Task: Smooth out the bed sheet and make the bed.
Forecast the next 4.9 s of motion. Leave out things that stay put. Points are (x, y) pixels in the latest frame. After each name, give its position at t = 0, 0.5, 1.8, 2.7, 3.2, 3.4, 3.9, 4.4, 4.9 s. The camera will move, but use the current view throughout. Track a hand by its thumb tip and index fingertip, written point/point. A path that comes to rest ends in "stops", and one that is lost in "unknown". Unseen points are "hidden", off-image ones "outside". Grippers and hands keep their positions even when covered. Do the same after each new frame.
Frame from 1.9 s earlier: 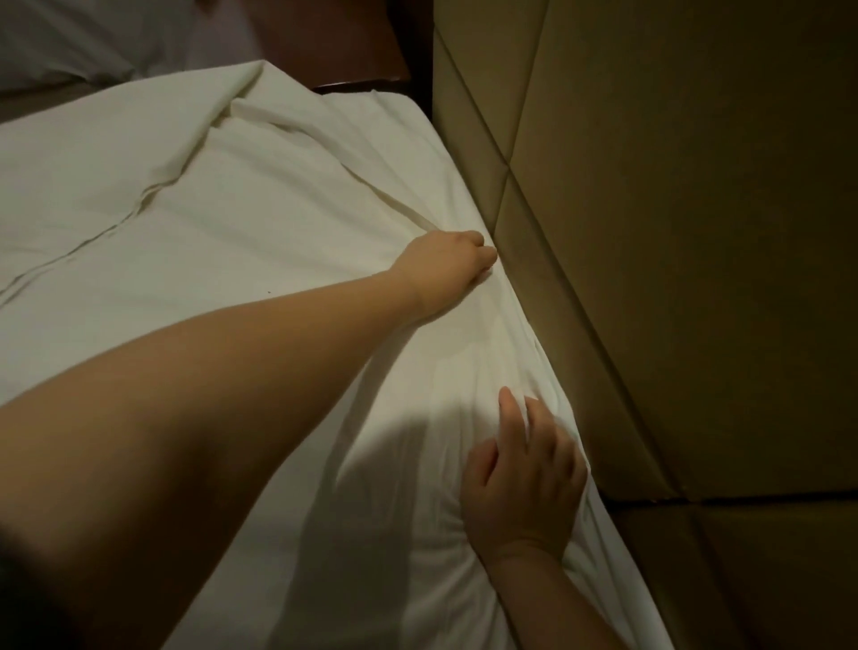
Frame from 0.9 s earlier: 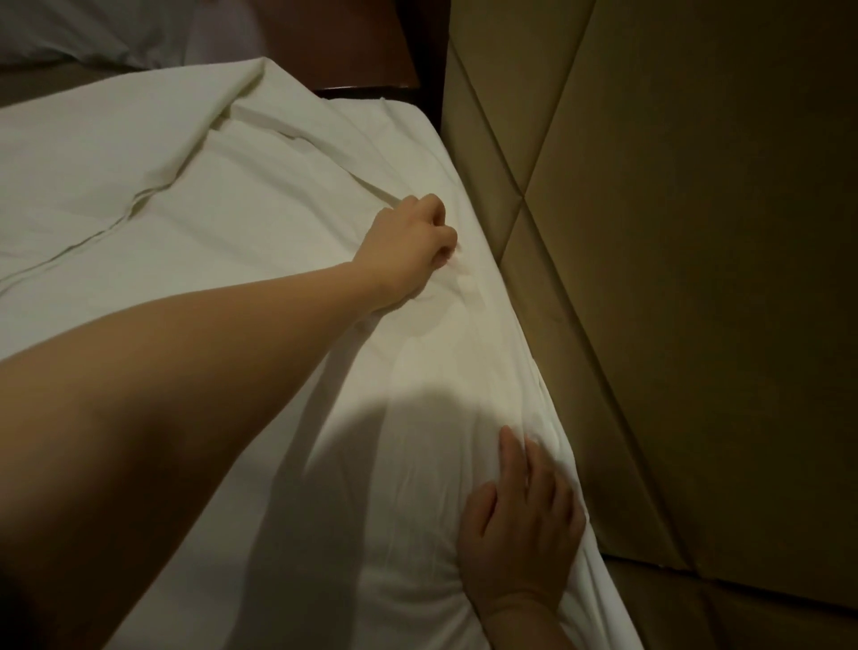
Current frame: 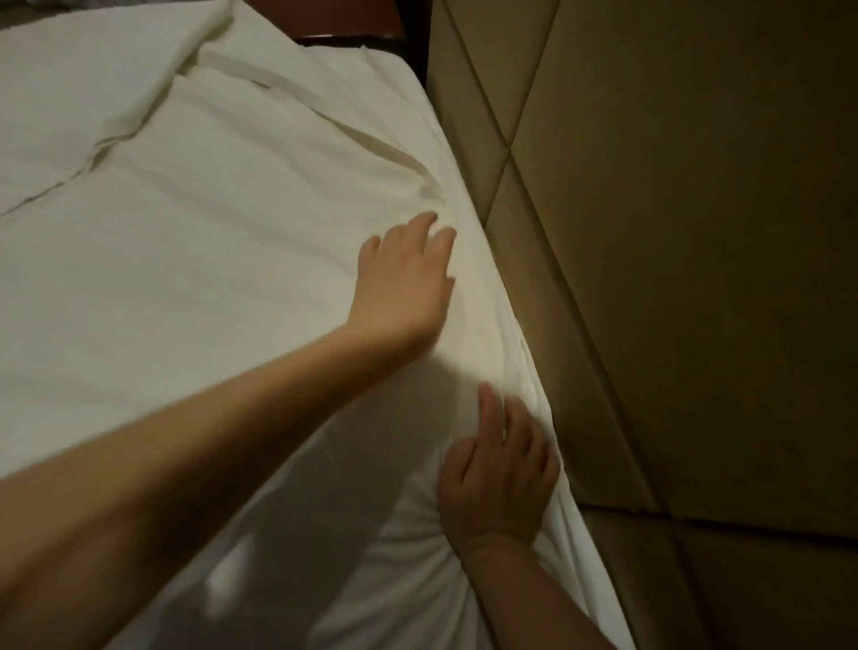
white bed sheet: (241, 261) (241, 261) outside outside outside outside outside outside outside
left hand: (447, 268)/(447, 225) outside/(422, 641) outside unknown
right hand: (468, 435)/(484, 387) (514, 618)/(553, 541) outside outside outside outside outside outside unknown

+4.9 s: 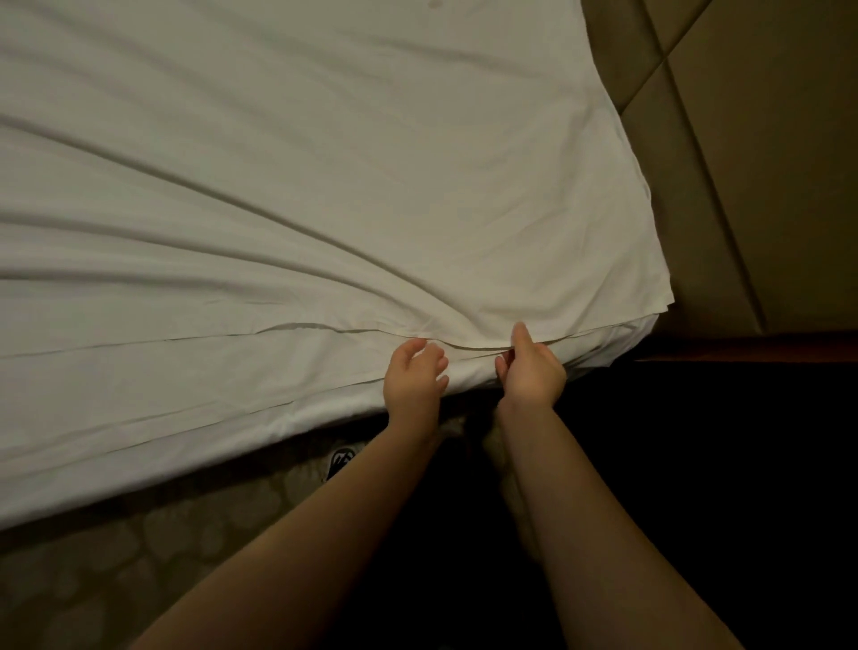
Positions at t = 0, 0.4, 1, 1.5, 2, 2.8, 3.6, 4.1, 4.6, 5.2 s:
white bed sheet: (315, 168) (307, 175) (283, 210) (231, 210) (235, 236) (164, 243) (98, 250) (110, 273) (106, 278) (61, 276)
left hand: (433, 347)/(431, 342) (408, 347)/(400, 373) (407, 359)/(408, 389) (282, 357)/(268, 374) (274, 391)/(251, 416) (267, 408)/(252, 422) (104, 372)/(95, 371) (120, 424)/(123, 432) (112, 424)/(110, 437) (103, 436)/(101, 423)
right hand: (518, 325)/(509, 349) (521, 336)/(512, 356) (422, 353)/(416, 370) (429, 352)/(418, 373) (430, 352)/(426, 364) (264, 371)/(257, 370) (266, 377)/(268, 380) (254, 392)/(274, 393) (229, 396)/(223, 413) (115, 424)/(110, 455)

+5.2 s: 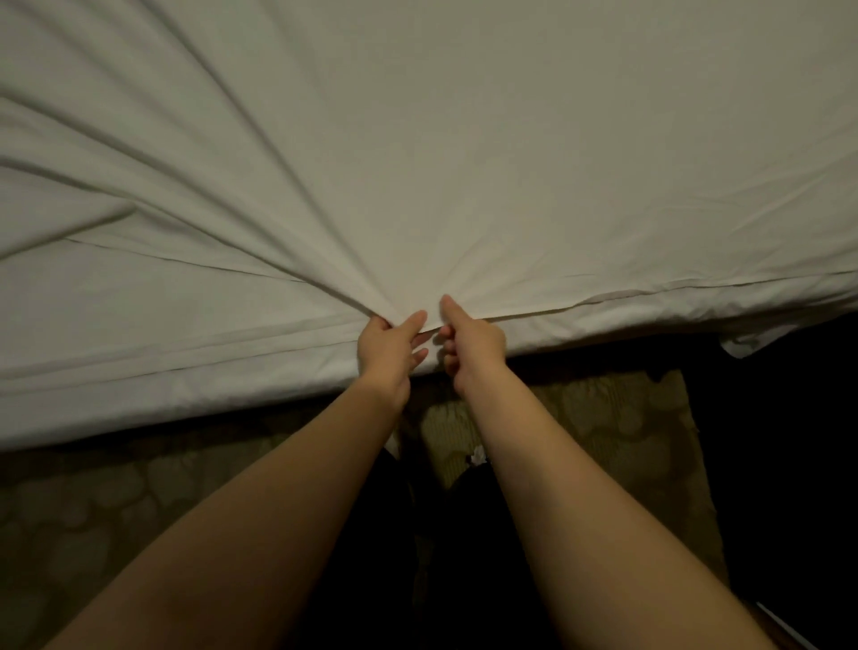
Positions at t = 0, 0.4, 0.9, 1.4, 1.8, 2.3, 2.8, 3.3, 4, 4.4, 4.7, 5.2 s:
white bed sheet: (436, 147) (382, 164) (311, 158) (248, 173) (232, 178) (207, 165) (160, 145) (141, 165) (82, 189) outside outside outside
left hand: (422, 313)/(412, 303) (312, 259)/(318, 255) (252, 319)/(256, 320) (249, 332)/(258, 333) (231, 322)/(232, 328) (157, 335)/(171, 339) (176, 354)/(181, 356) (14, 291)/(40, 290) (33, 369)/(39, 364) (2, 372)/outside outside outside
right hand: (441, 302)/(445, 327) (436, 305)/(437, 333) (440, 306)/(434, 332) (281, 324)/(280, 347) (278, 331)/(281, 356) (282, 329)/(278, 354) (181, 349)/(177, 370) (184, 349)/(173, 370) (158, 353)/(144, 373) (30, 367)/(2, 392) (35, 375)/(4, 400) (31, 372)/outside

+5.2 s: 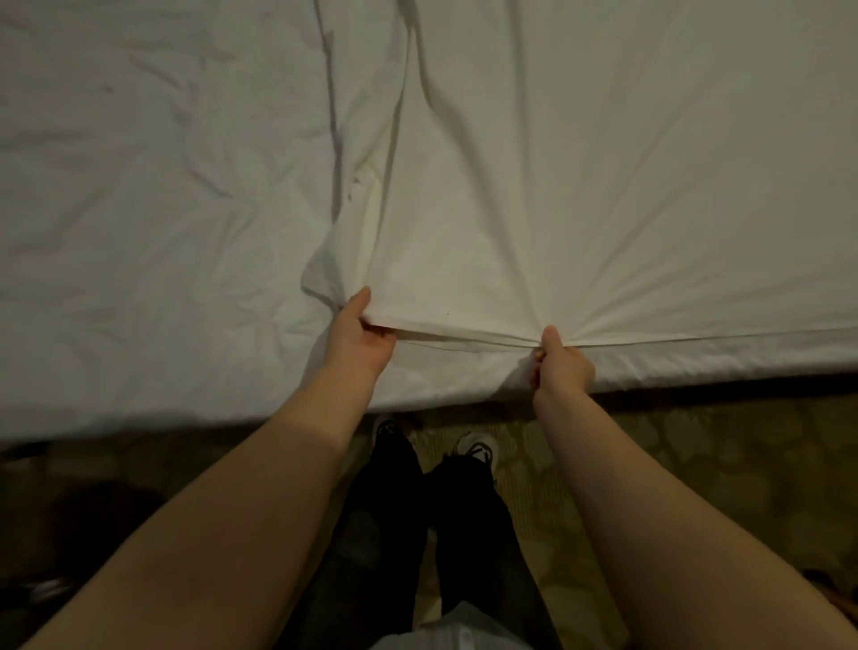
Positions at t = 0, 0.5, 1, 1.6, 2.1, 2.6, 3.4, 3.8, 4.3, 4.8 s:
white bed sheet: (597, 161) (591, 169) (601, 168) (581, 138) (580, 151) (569, 165) (583, 175) (593, 144) (651, 11) (651, 11)
left hand: (378, 287)/(379, 285) (358, 310)/(353, 305) (320, 271)/(311, 294) (286, 395)/(286, 363) (282, 362)/(286, 363) (272, 344)/(288, 356) (289, 349)/(298, 361) (283, 348)/(291, 355) (375, 204)/(376, 197) (493, 36)/outside
right hand: (546, 329)/(539, 351) (450, 324)/(451, 344) (427, 325)/(420, 344) (436, 351)/(425, 360) (438, 342)/(430, 354) (430, 350)/(425, 359) (490, 335)/(481, 342) (501, 348)/(484, 365) (587, 194)/(572, 192) (607, 12)/(614, 3)

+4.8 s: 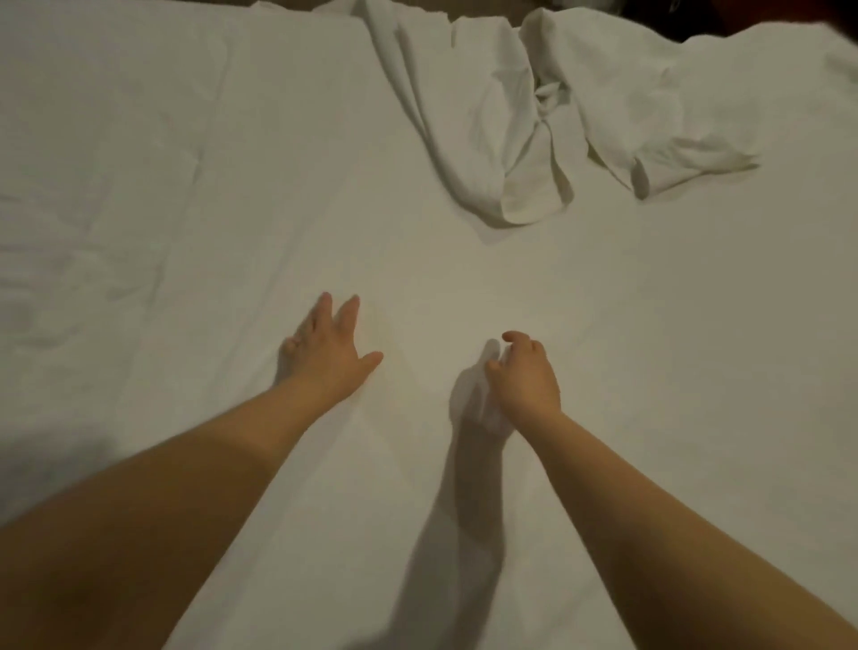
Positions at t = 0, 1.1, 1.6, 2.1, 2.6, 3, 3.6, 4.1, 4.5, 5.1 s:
white bed sheet: (536, 261) (527, 236) (500, 243) (522, 307) (543, 318) (514, 325) (564, 308) (648, 357) (704, 359) (793, 336)
left hand: (378, 348)/(350, 293) (416, 273)/(383, 258) (346, 354)/(347, 347) (320, 490)/(321, 486) (560, 486)/(558, 484) (626, 466)/(618, 461) (586, 466)/(577, 470) (794, 508)/(766, 494) outside outside
right hand: (496, 351)/(506, 332) (397, 396)/(365, 362) (516, 298)/(532, 269) (638, 475)/(647, 444) (616, 497)/(614, 470) (689, 338)/(637, 348) outside outside outside outside

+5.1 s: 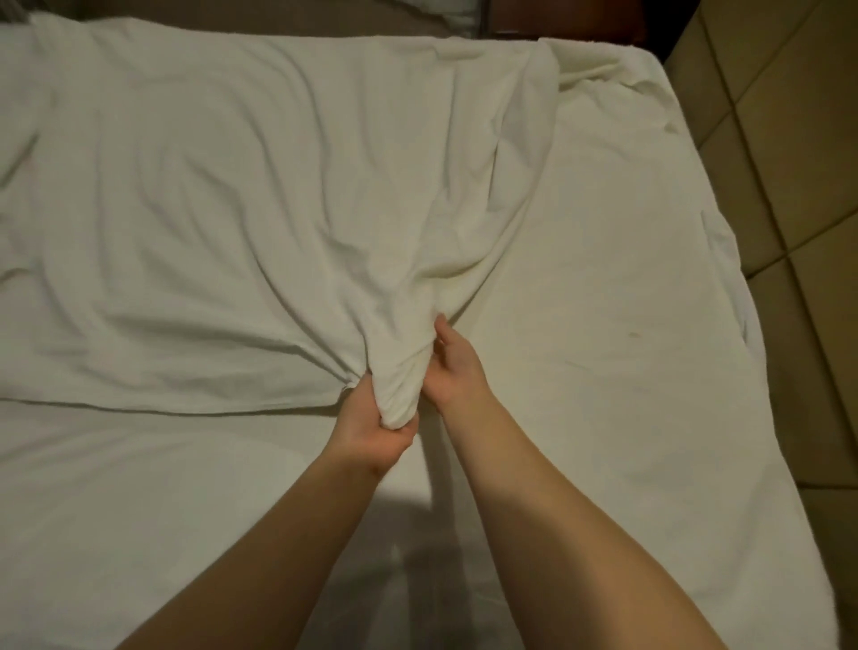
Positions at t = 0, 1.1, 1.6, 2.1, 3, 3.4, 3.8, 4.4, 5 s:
white bed sheet: (328, 281) (352, 276) (378, 299) (374, 302) (349, 303) (353, 308) (356, 311) (358, 311) (451, 331)
left hand: (391, 354)/(409, 351) (377, 364)/(397, 359) (421, 420)/(455, 438) (415, 408)/(440, 401) (368, 382)/(403, 392) (366, 394)/(388, 400) (363, 394)/(391, 401) (366, 399)/(389, 402) (489, 478)/(489, 470)
right hand: (424, 315)/(399, 318) (532, 360)/(550, 335) (482, 464)/(506, 410) (473, 382)/(471, 368) (468, 378)/(470, 386) (493, 379)/(517, 374) (488, 387)/(496, 370) (483, 375)/(492, 360) (708, 556)/(699, 549)

